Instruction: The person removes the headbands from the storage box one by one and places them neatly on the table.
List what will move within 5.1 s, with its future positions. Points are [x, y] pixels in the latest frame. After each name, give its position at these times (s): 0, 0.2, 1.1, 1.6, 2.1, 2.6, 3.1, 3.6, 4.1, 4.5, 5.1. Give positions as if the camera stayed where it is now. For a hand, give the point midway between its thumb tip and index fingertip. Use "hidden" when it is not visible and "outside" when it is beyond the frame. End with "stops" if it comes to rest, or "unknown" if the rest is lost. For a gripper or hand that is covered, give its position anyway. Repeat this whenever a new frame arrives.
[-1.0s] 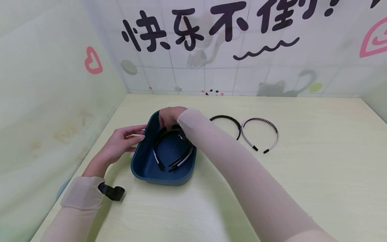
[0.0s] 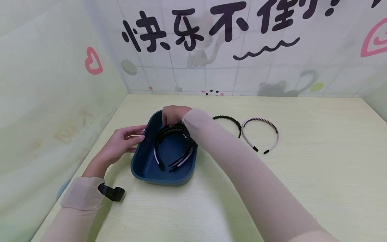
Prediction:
black toothed headband: [175, 143] [176, 142] [176, 140] [176, 140] [176, 140] [177, 140] [179, 139] [188, 136] [199, 133] [219, 131] [237, 130]
right hand: [161, 125] [161, 124] [158, 123] [155, 121] [155, 121] [154, 121] [158, 119] [167, 115] [180, 112] [197, 108] [221, 108]

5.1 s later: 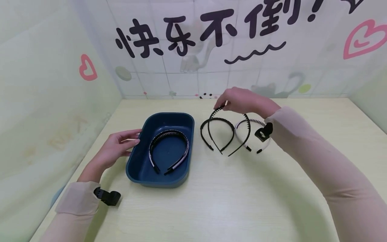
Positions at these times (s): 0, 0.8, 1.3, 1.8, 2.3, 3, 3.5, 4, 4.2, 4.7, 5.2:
black toothed headband: [229, 130] [251, 129] [262, 130] [271, 130] [280, 133] [290, 136] [290, 139] stops
right hand: [213, 109] [236, 110] [247, 109] [255, 111] [263, 114] [272, 118] [272, 122] [272, 124] stops

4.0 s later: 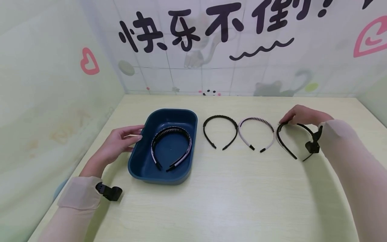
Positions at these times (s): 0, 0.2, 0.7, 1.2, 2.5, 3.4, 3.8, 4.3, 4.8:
right hand: [276, 124] [276, 124] [275, 124] [275, 124] [274, 120] [248, 114] [232, 114] [209, 116] [190, 116]

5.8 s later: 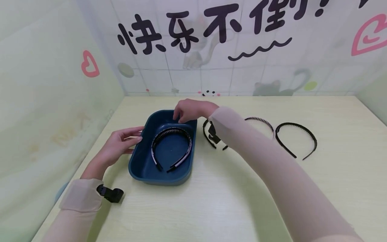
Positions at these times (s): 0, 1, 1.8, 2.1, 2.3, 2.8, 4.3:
right hand: [170, 121] [157, 126] [152, 132] [153, 132] [155, 132] [156, 130] [155, 125]

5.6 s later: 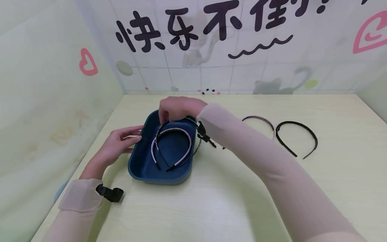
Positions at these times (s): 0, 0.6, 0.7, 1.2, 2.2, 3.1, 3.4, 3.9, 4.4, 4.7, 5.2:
thin black toothed headband: [178, 142] [197, 142] [199, 142] [209, 144] [223, 153] [223, 168] [223, 170] [219, 171] stops
right hand: [161, 121] [178, 121] [180, 122] [189, 123] [203, 132] [204, 146] [204, 148] [201, 150] stops

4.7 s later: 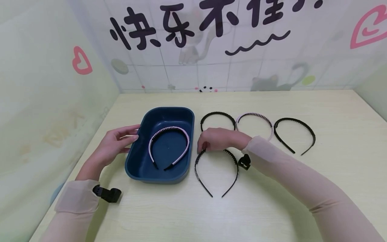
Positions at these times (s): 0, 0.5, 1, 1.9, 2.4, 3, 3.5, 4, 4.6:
right hand: [197, 150] [197, 150] [194, 148] [191, 136] [183, 132] [169, 131] [160, 131] [155, 129] [149, 126]

